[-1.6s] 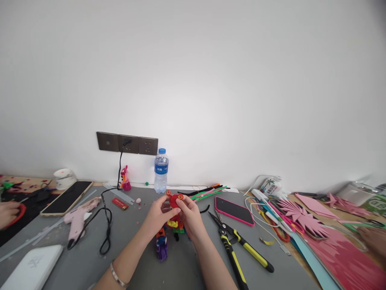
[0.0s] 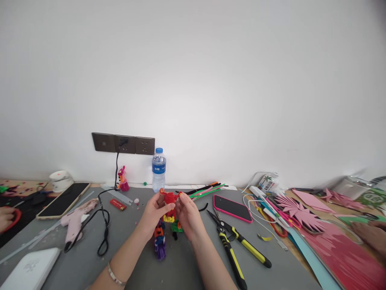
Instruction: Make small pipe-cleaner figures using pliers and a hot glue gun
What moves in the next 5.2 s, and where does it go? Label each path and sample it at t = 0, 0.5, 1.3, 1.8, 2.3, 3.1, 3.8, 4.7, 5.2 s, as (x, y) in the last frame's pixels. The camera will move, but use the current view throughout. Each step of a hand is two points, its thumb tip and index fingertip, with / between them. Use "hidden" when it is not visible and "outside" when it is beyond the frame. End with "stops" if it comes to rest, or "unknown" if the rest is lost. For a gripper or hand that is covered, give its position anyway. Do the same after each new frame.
red and yellow pipe-cleaner figure: (169, 204) (170, 204) (169, 205) (171, 205) (171, 204) (169, 202) (169, 202) (151, 181) (146, 182)
left hand: (174, 202)/(172, 195) (175, 203)/(172, 195) (175, 203)/(172, 195) (176, 204)/(174, 197) (175, 203)/(173, 194) (173, 200)/(170, 192) (166, 193)/(166, 188) (150, 188)/(148, 183) (142, 190)/(141, 186)
right hand: (181, 195)/(179, 196) (181, 195)/(178, 197) (176, 198)/(177, 203) (182, 195)/(180, 194) (180, 197)/(181, 197) (177, 197)/(174, 194) (171, 203)/(169, 200) (186, 191)/(183, 192) (187, 192)/(184, 192)

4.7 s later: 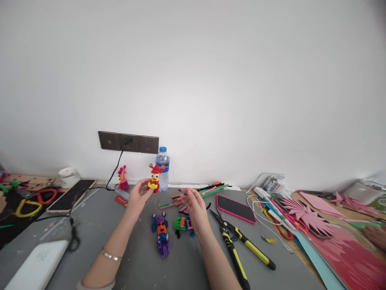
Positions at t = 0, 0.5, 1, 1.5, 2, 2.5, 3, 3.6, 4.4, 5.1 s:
green pipe-cleaner figure: (183, 224) (183, 224) (183, 224) (183, 224) (183, 224) (183, 224) (183, 224) (183, 224) (196, 224) (193, 210)
left hand: (154, 186)/(151, 181) (146, 188)/(145, 184) (146, 190)/(145, 186) (147, 188)/(145, 184) (162, 196)/(159, 201) (167, 203)/(167, 209) (170, 205)/(169, 212) (168, 202)/(168, 211) (181, 225)/(181, 221) (179, 216)/(179, 210)
right hand: (190, 190)/(186, 191) (190, 190)/(188, 191) (191, 191)/(190, 190) (205, 188)/(202, 190) (213, 187)/(208, 195) (209, 189)/(206, 198) (200, 190)/(195, 198) (196, 197)/(189, 190) (199, 193)/(197, 186) (206, 189)/(203, 186)

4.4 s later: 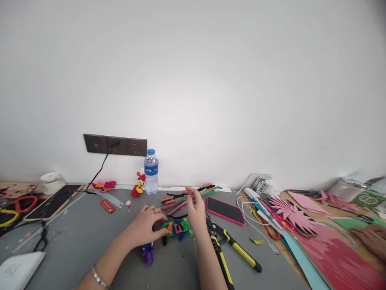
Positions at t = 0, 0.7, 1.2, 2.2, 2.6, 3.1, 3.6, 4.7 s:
green pipe-cleaner figure: (176, 228) (174, 214) (164, 191) (160, 189) (165, 194) (167, 199) (168, 200) (161, 194)
left hand: (168, 229)/(168, 225) (166, 220)/(167, 214) (159, 202)/(158, 196) (157, 201)/(154, 197) (159, 203)/(158, 199) (160, 205)/(160, 201) (160, 205)/(161, 201) (157, 202)/(157, 197)
right hand: (187, 196)/(185, 189) (194, 192)/(191, 189) (177, 194)/(174, 204) (187, 191)/(187, 203) (178, 193)/(176, 191) (175, 195)/(174, 192) (176, 195)/(175, 192) (76, 216)/(66, 205)

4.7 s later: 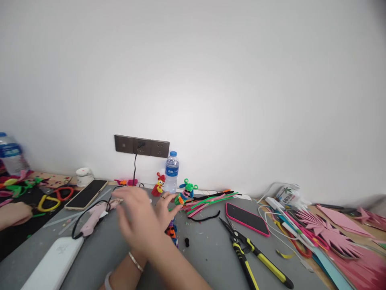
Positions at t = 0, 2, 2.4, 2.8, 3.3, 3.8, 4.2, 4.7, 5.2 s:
green pipe-cleaner figure: (185, 194) hidden hidden (177, 187) (178, 189) (178, 190) (177, 190) stops
pink hot glue gun: (96, 214) (129, 175) (184, 172) (208, 199) (204, 202) stops
right hand: (120, 207)/(111, 196) (134, 189)/(136, 194) (178, 188)/(176, 193) (200, 205)/(193, 200) (201, 207)/(189, 208) (200, 208)/(190, 209) stops

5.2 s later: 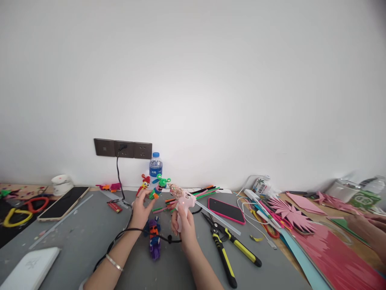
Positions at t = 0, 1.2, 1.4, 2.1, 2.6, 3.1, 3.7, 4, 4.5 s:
green pipe-cleaner figure: (159, 188) (148, 181) stops
pink hot glue gun: (184, 199) (170, 204) (170, 205) stops
left hand: (154, 197)/(153, 193) (149, 190)/(147, 186) stops
right hand: (180, 204)/(173, 208) (168, 205)/(173, 219) (167, 206)/(175, 219) (167, 208)/(173, 222) (167, 207)/(174, 222) (168, 208)/(174, 222) (167, 209)/(173, 222) stops

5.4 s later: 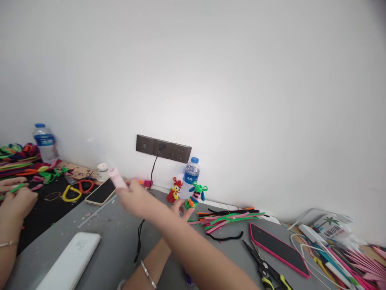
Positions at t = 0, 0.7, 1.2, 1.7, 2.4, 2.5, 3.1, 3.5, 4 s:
green pipe-cleaner figure: (195, 197) (195, 195) (198, 197) (196, 196) (199, 200) (201, 201) (208, 210) stops
pink hot glue gun: (117, 179) (113, 213) stops
small black pipe-cleaner piece: (207, 261) (207, 261) (207, 261) (203, 262) (223, 222) (228, 217) (235, 213) (228, 213) (225, 214)
left hand: (188, 202)/(184, 199) (194, 206)/(190, 201) (196, 208)/(190, 202) (194, 207)/(189, 202) (195, 209)/(192, 203) (196, 210)/(193, 205) (196, 213)/(199, 205) (197, 215)/(202, 207) (198, 216)/(202, 208)
right hand: (118, 191)/(121, 188) (97, 262)/(107, 236) (220, 259)/(210, 257) (210, 269)/(207, 269) (223, 220)/(225, 225) (230, 216)/(229, 221) (238, 211)/(235, 217) (230, 213)/(228, 219) (228, 213)/(226, 219)

